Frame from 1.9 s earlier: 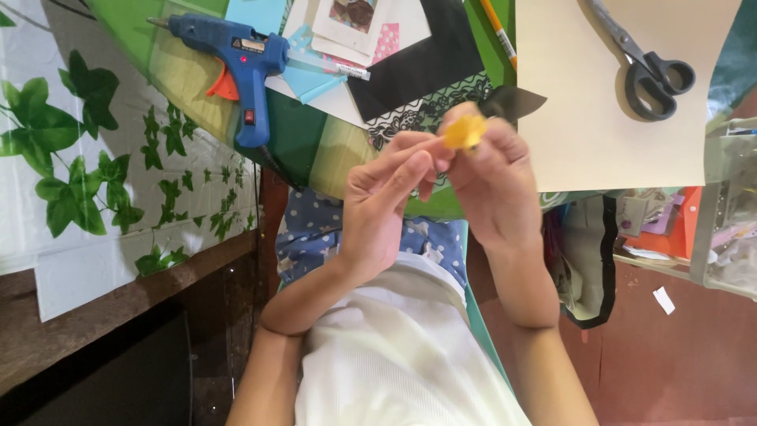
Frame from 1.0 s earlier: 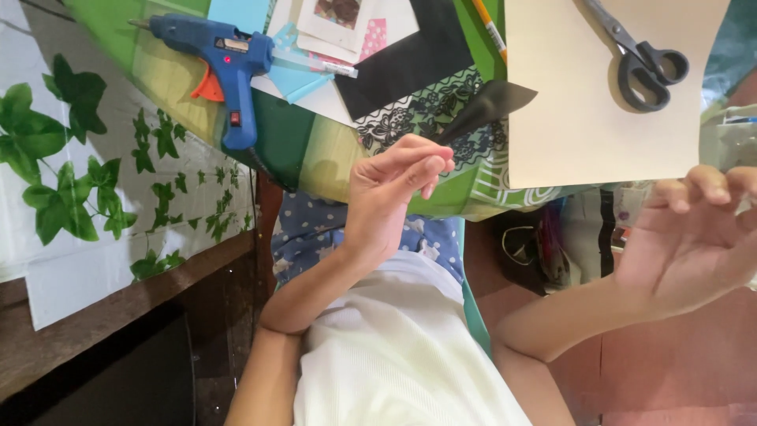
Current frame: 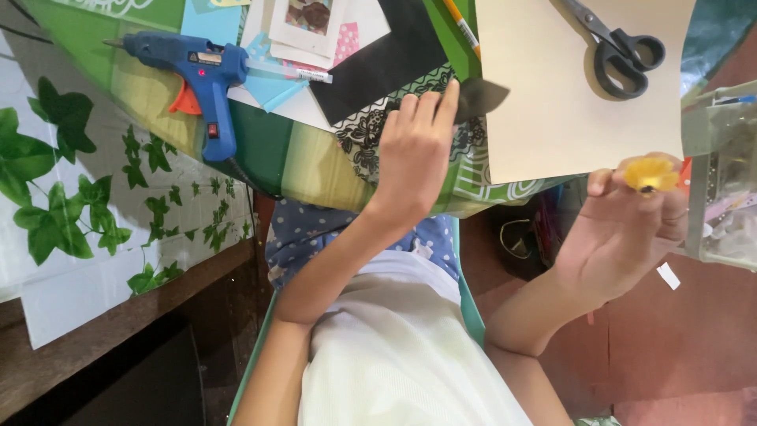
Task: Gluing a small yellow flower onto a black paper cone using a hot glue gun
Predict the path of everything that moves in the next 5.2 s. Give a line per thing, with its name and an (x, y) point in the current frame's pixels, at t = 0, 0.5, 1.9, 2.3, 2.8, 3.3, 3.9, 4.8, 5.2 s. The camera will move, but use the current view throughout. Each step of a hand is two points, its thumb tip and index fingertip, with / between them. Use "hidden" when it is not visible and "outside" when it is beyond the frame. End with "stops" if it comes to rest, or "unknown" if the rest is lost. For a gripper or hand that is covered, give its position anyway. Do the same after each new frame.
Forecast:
small yellow flower: (649, 175) (689, 173) (429, 189) (422, 174) (418, 183) (420, 188) (421, 200) (418, 180) (409, 181)
black paper cone: (475, 99) (149, 78) (413, 174) (407, 172) (407, 174) (411, 180) (411, 196) (404, 174) (402, 173)
left hand: (440, 112)/(453, 84) (214, 87)/(201, 87) (446, 201)/(431, 187) (445, 196)/(433, 182) (444, 197)/(428, 186) (441, 198)/(432, 177) (441, 198)/(431, 195) (446, 195)/(432, 182) (444, 195)/(420, 193)
right hand: (647, 191)/(648, 199) (682, 190)/(691, 196) (435, 176)/(478, 170) (475, 165)/(427, 177) (423, 172)/(437, 188) (426, 170)/(451, 186) (433, 184)/(459, 201) (470, 162)/(419, 182) (449, 162)/(412, 182)

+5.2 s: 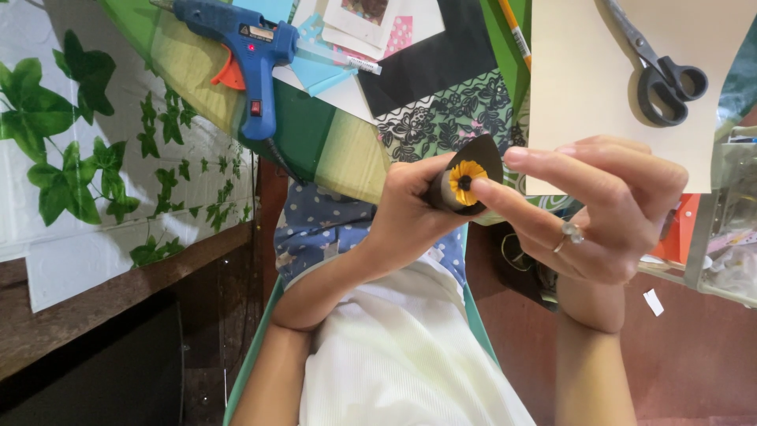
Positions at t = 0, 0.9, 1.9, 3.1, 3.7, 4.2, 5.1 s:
small yellow flower: (466, 183) (462, 184) (460, 188) (450, 191) (354, 167) (345, 171) (421, 214)
black paper cone: (465, 175) (463, 176) (464, 181) (459, 185) (363, 161) (355, 165) (433, 211)
left hand: (495, 201)/(468, 197) (486, 197)/(457, 200) (490, 202)/(491, 194) (494, 206)/(489, 188) (422, 176)/(405, 182) (410, 183)/(401, 173) (488, 206)/(488, 185)
right hand: (521, 170)/(478, 185) (474, 170)/(516, 162) (493, 186)/(469, 210) (471, 207)/(492, 209) unknown

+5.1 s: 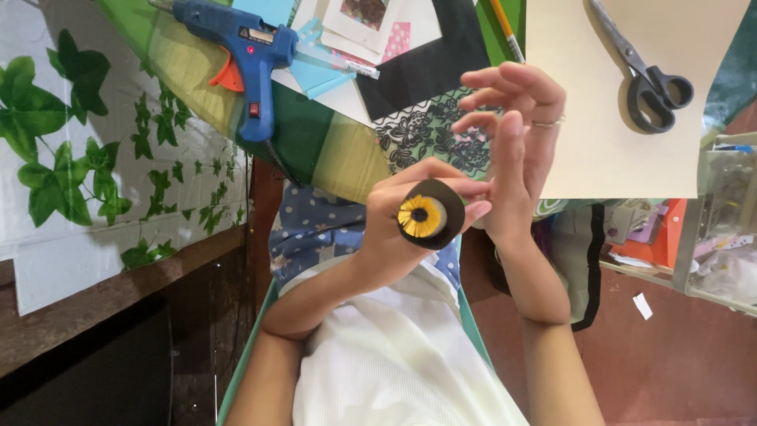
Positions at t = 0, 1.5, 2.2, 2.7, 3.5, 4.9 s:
small yellow flower: (419, 217) (393, 210) (406, 218) (410, 221) (389, 180) (398, 201)
black paper cone: (431, 213) (406, 205) (418, 213) (424, 216) (402, 180) (411, 203)
left hand: (484, 209)/(484, 188) (455, 178)/(454, 169) (474, 204)/(470, 162) (474, 216)/(469, 155) (458, 196)/(481, 165) (458, 218)/(496, 181)
right hand: (515, 119)/(502, 79) (468, 152)/(482, 131) (499, 177)/(490, 168) (480, 223)/(485, 217) (501, 171)/(511, 158) (489, 178)/(488, 175)

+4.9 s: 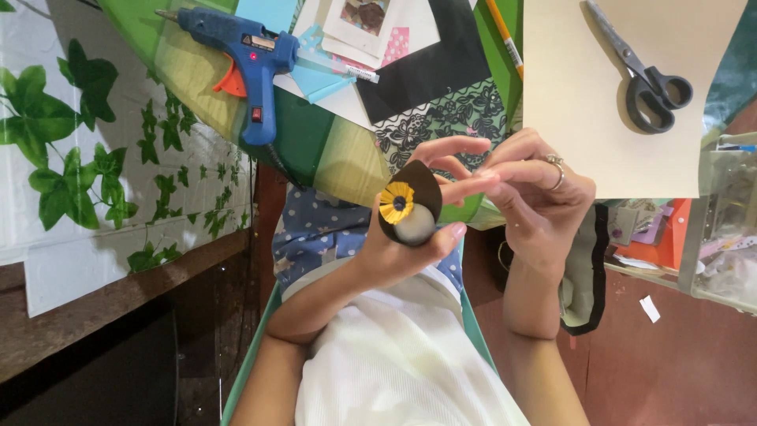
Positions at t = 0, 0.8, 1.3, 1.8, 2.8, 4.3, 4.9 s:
small yellow flower: (397, 202) (389, 208) (379, 188) (376, 183) (381, 180) (633, 183) (624, 186)
black paper cone: (410, 204) (404, 208) (393, 192) (391, 189) (394, 191) (620, 197) (612, 199)
left hand: (457, 218)/(493, 182) (454, 215)/(489, 174) (450, 210)/(480, 162) (445, 214)/(484, 173) (443, 221)/(486, 168) (417, 174)/(467, 136) (425, 191)/(435, 162)
right hand: (487, 178)/(486, 176) (477, 180)/(481, 179) (524, 178)/(510, 186) (469, 211)/(477, 175) (481, 180)/(480, 171) (562, 223)/(611, 225) (551, 224)/(598, 221)

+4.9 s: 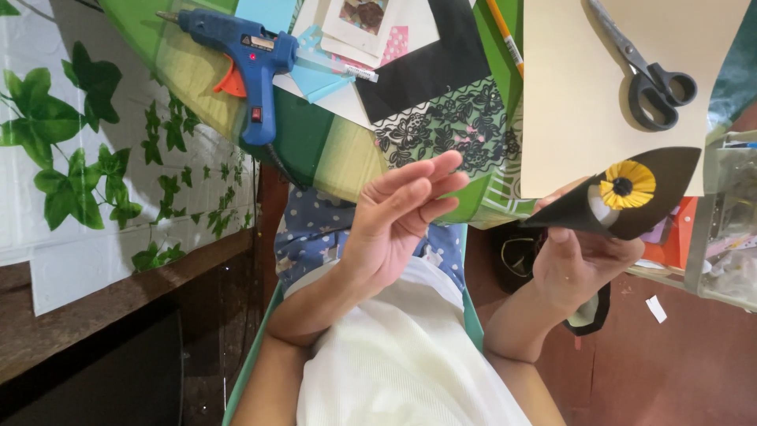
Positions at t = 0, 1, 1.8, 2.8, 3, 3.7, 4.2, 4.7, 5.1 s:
small yellow flower: (627, 186) (633, 187) (632, 189) (632, 188) (632, 188) (624, 187) (525, 192) (475, 191) (483, 204)
black paper cone: (615, 199) (621, 200) (619, 201) (620, 201) (620, 201) (612, 200) (524, 198) (483, 185) (486, 195)
left hand: (426, 191)/(435, 162) (424, 186)/(430, 163) (444, 241)/(418, 189) (442, 239)/(416, 183) (426, 208)/(437, 166) (422, 174)/(442, 136) (463, 226)/(469, 174) (477, 219)/(468, 172) (472, 217)/(473, 174)
right hand: (553, 224)/(600, 221) (558, 221)/(600, 212) (558, 225)/(607, 222) (559, 223)/(597, 216) (560, 223)/(591, 215) (550, 225)/(585, 216) (484, 230)/(490, 218) (496, 202)/(497, 175) (495, 284)/(489, 220)

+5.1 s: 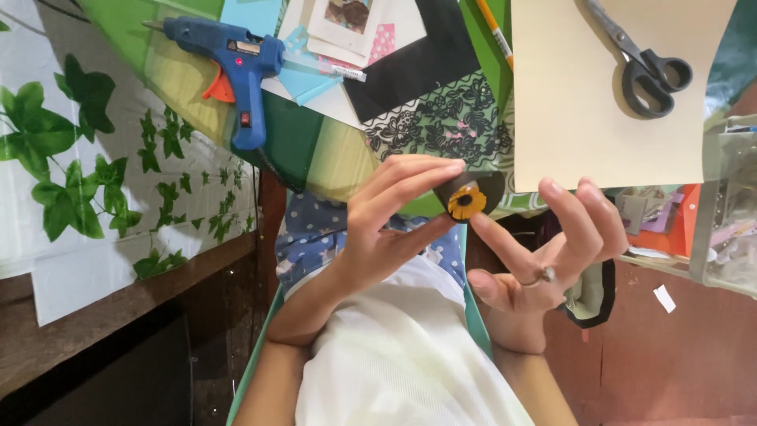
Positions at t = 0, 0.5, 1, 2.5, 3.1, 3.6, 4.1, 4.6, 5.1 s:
small yellow flower: (466, 202) (463, 196) (416, 143) (428, 167) (428, 174) (430, 159) (432, 161) (432, 148) (436, 158)
black paper cone: (468, 193) (467, 190) (426, 139) (435, 163) (432, 169) (432, 157) (434, 156) (422, 153) (424, 157)
left hand: (456, 216)/(455, 173) (453, 216)/(453, 172) (430, 179)/(404, 127) (431, 178)/(426, 141) (429, 177)/(425, 148) (432, 178)/(425, 137) (432, 178)/(427, 142) (435, 175)/(417, 136) (432, 176)/(421, 138)
right hand: (481, 283)/(475, 218) (459, 264)/(462, 202) (491, 214)/(491, 187) (448, 223)/(443, 180) (437, 217)/(444, 180) (437, 223)/(441, 170) (429, 208)/(433, 162) (442, 204)/(446, 152) (434, 205)/(433, 152)

